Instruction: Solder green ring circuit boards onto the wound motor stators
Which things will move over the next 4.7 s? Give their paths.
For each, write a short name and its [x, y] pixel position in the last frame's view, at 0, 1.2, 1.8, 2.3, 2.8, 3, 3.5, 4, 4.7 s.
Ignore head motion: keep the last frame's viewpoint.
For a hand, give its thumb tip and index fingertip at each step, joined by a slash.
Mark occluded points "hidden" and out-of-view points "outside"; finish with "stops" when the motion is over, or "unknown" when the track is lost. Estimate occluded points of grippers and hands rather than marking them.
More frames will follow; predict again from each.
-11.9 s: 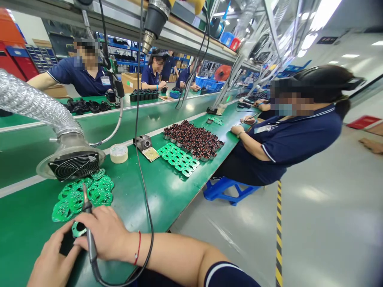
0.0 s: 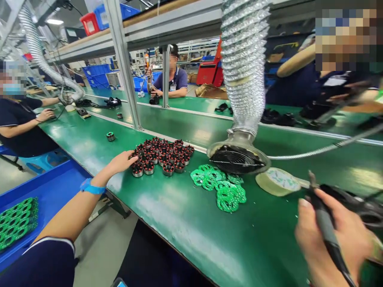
soldering iron: [324, 222] [232, 205] [237, 219] [236, 220] [275, 255] [282, 273] [281, 270] [280, 270] [263, 279]
wound motor stator: hidden [187, 191] [206, 205] [198, 200] [204, 205] [204, 203] [205, 203] [205, 205] [207, 207]
left hand: [137, 157]/[136, 154] [188, 200]/[190, 186] [206, 216]/[211, 203] [194, 205]/[208, 196] [204, 215]/[211, 203] [204, 212]/[211, 200] [207, 212]/[212, 201] [205, 212]/[212, 202] [207, 211]/[215, 205]
right hand: [298, 200]/[314, 185] [221, 205]/[228, 193] [223, 212]/[229, 203] [221, 218]/[226, 203] [247, 230]/[246, 219] [249, 241]/[248, 239] [250, 241]/[249, 240] [249, 243]/[249, 241] [235, 248]/[236, 241]

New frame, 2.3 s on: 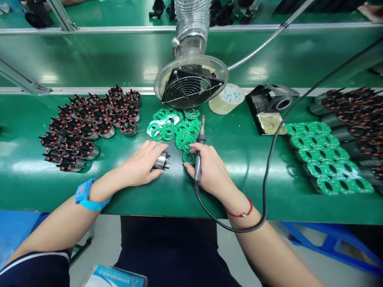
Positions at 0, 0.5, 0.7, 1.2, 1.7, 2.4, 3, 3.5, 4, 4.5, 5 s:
soldering iron: [199, 159] [238, 182] [241, 188] [239, 185] [238, 185] [230, 206] [221, 215] [222, 199] [213, 183] [195, 182] [209, 177]
wound motor stator: [162, 161] [168, 163] [168, 160] [169, 160] [170, 162] [172, 163] [173, 164] [171, 163] [168, 166] [173, 168] [177, 168]
green ring circuit board: [189, 158] [185, 158] [185, 158] [185, 158] [185, 158] [185, 158] [185, 158] [185, 158] [191, 164] [181, 179] [196, 169]
left hand: [159, 168]/[169, 151] [171, 173]/[174, 157] [171, 170]/[173, 154] [174, 168]/[175, 154] [171, 168]/[175, 155] [173, 166]/[178, 156] [172, 167]/[179, 157] [171, 167]/[177, 156] [176, 178]/[173, 159] [169, 174]/[172, 163] [168, 181]/[165, 178]
right hand: [186, 163]/[188, 148] [211, 170]/[209, 159] [213, 176]/[212, 172] [214, 174]/[212, 172] [213, 176]/[212, 172] [204, 188]/[204, 185] [200, 190]/[199, 190] [202, 184]/[208, 170] [192, 171]/[199, 157] [175, 179]/[179, 160] [187, 176]/[193, 155]

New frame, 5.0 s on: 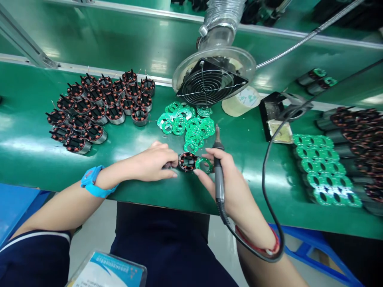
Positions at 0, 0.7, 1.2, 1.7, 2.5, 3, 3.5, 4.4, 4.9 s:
soldering iron: [218, 174] [202, 170] [210, 171] [211, 177] [196, 166] [234, 173] [237, 181] [203, 164] [196, 173]
wound motor stator: [186, 162] [184, 156] [185, 160] [186, 160] [180, 157] [180, 157] [179, 158] [187, 154] [179, 158]
green ring circuit board: [204, 165] [187, 156] [185, 162] [185, 159] [182, 156] [182, 155] [181, 156] [185, 153] [177, 158]
left hand: [176, 174]/[172, 170] [183, 161]/[189, 151] [186, 169]/[194, 161] [189, 163]/[195, 148] [180, 152]/[176, 155] [171, 150]/[170, 153] [171, 148]/[169, 151] [174, 149]/[173, 155] [178, 151]/[175, 155]
right hand: [195, 170]/[204, 151] [189, 163]/[191, 145] [197, 165]/[203, 149] [196, 165]/[200, 152] [181, 165]/[182, 148] [210, 166]/[210, 155] [211, 171]/[206, 161] [185, 160]/[190, 138] [188, 165]/[181, 148]

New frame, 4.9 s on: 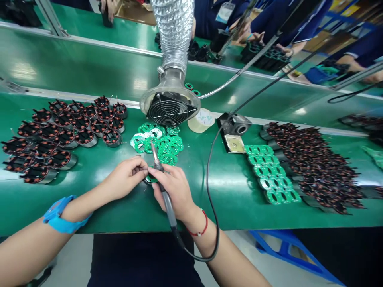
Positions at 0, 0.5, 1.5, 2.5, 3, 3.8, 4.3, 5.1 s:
soldering iron: [165, 191] [193, 191] [196, 200] [159, 185] [162, 191] [188, 191] [196, 198] [166, 186]
left hand: [150, 170]/[148, 174] [142, 170]/[142, 172] [142, 170]/[143, 172] [145, 173]/[150, 170] [150, 169]/[144, 173] [145, 167]/[142, 172] [143, 167]/[143, 173] [145, 166]/[138, 175]
right hand: [158, 183]/[149, 168] [176, 185]/[172, 172] [177, 191]/[171, 180] [144, 184]/[145, 164] [151, 186]/[145, 171] [171, 184]/[173, 167] [176, 191]/[171, 180] [153, 179]/[155, 160]

